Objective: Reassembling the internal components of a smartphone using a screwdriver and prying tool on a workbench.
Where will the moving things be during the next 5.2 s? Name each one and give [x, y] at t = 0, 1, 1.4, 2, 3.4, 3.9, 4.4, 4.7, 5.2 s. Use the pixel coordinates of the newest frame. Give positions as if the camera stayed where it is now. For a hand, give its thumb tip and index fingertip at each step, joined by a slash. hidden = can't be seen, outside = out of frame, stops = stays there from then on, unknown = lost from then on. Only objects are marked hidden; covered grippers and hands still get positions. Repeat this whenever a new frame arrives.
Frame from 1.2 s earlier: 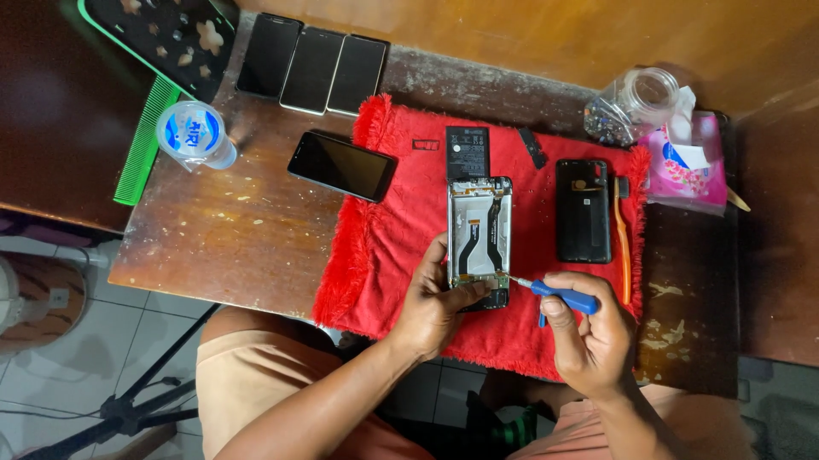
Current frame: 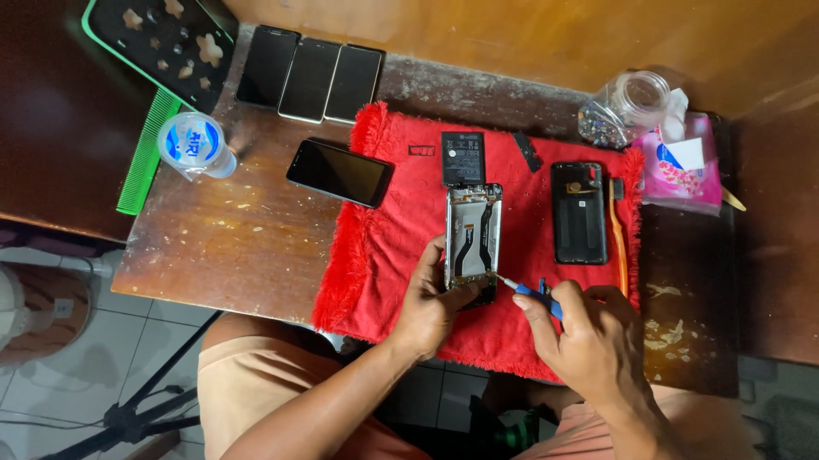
blue-handled screwdriver: [532, 295] [534, 296] [532, 295] [533, 297] [514, 297] stops
left hand: [479, 286]/[464, 239] [484, 290]/[471, 243] [484, 289]/[469, 241] [483, 289]/[467, 243] [481, 287]/[475, 279] [483, 288]/[480, 273] stops
right hand: [521, 301]/[554, 300] [532, 300]/[555, 298] [522, 305]/[540, 281] [520, 302]/[552, 300] [509, 302]/[507, 292] [515, 303]/[517, 292] [502, 307]/[517, 284] [511, 304]/[520, 300] [515, 305]/[519, 296]

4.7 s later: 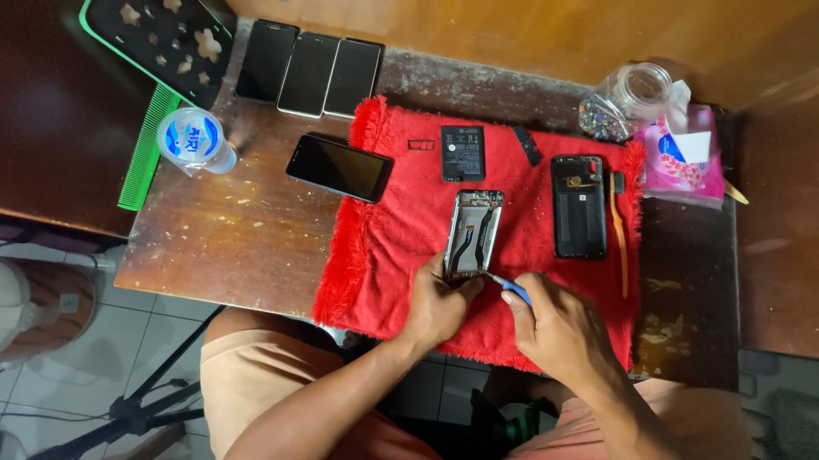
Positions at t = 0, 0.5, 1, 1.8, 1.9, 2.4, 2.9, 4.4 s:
opened smartphone chassis: [472, 238] [474, 237] [474, 237] [476, 237] [476, 237] [477, 237] [476, 238] [447, 221]
blue-handled screwdriver: [514, 289] [516, 288] [516, 289] [516, 292] [517, 290] [514, 292] [516, 292] [610, 283]
left hand: [484, 279]/[480, 268] [483, 280]/[481, 267] [482, 280]/[481, 264] [482, 281]/[482, 267] [482, 281]/[482, 267] [482, 279]/[477, 273] [483, 280]/[482, 269] [443, 273]/[455, 235]
right hand: [512, 296]/[521, 292] [515, 297]/[519, 288] [503, 301]/[516, 276] [509, 293]/[519, 298] [509, 291]/[519, 295] [505, 291]/[518, 300] [506, 288]/[522, 304] [599, 291]/[591, 279]

